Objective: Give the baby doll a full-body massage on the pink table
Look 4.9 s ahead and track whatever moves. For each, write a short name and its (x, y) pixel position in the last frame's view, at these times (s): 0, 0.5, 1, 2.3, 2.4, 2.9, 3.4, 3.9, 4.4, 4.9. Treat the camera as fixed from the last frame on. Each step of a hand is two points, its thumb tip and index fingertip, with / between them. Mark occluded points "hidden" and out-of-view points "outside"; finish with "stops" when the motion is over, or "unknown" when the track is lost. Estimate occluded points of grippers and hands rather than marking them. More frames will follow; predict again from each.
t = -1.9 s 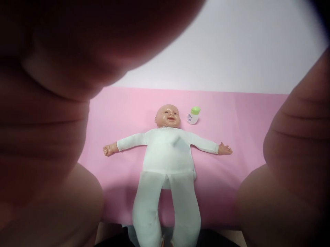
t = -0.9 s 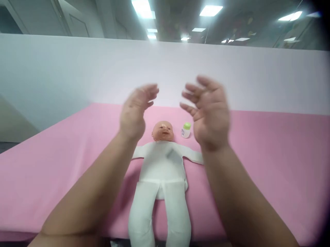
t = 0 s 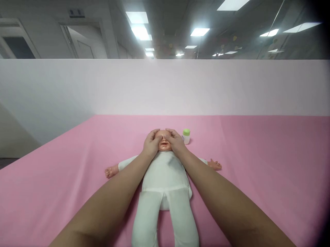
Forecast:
right hand: (164, 135)/(165, 129) (167, 133)/(166, 129) (167, 135)/(166, 128) (164, 136)/(166, 131) (165, 135)/(166, 131) (170, 138)/(169, 131) (169, 140)/(169, 132) (170, 136)/(169, 133) (170, 141)/(169, 132) (166, 138)/(170, 133)

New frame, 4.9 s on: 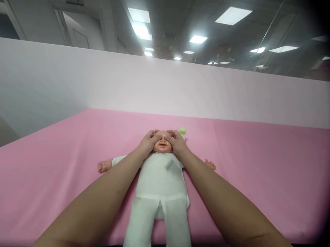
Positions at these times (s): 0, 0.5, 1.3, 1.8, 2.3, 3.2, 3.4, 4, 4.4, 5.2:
left hand: (162, 135)/(160, 131) (157, 135)/(157, 131) (160, 135)/(159, 132) (157, 135)/(157, 132) (161, 137)/(158, 133) (158, 134)/(158, 132) (157, 136)/(158, 132) (156, 140)/(158, 132) (160, 136)/(157, 133) (158, 136)/(158, 132)
right hand: (164, 135)/(167, 132) (169, 138)/(168, 130) (166, 135)/(167, 132) (168, 137)/(167, 131) (165, 137)/(167, 132) (167, 134)/(166, 132) (168, 134)/(167, 131) (170, 142)/(167, 131) (165, 139)/(166, 131) (168, 134)/(166, 131)

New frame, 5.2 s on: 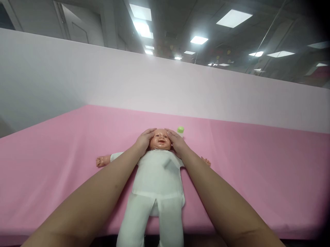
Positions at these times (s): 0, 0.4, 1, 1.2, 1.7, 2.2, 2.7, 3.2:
right hand: (166, 131)/(164, 129) (168, 139)/(166, 130) (165, 135)/(165, 130) (162, 135)/(162, 131) (163, 132)/(163, 131) (168, 140)/(164, 130) (165, 138)/(164, 131) (162, 135)/(164, 132)

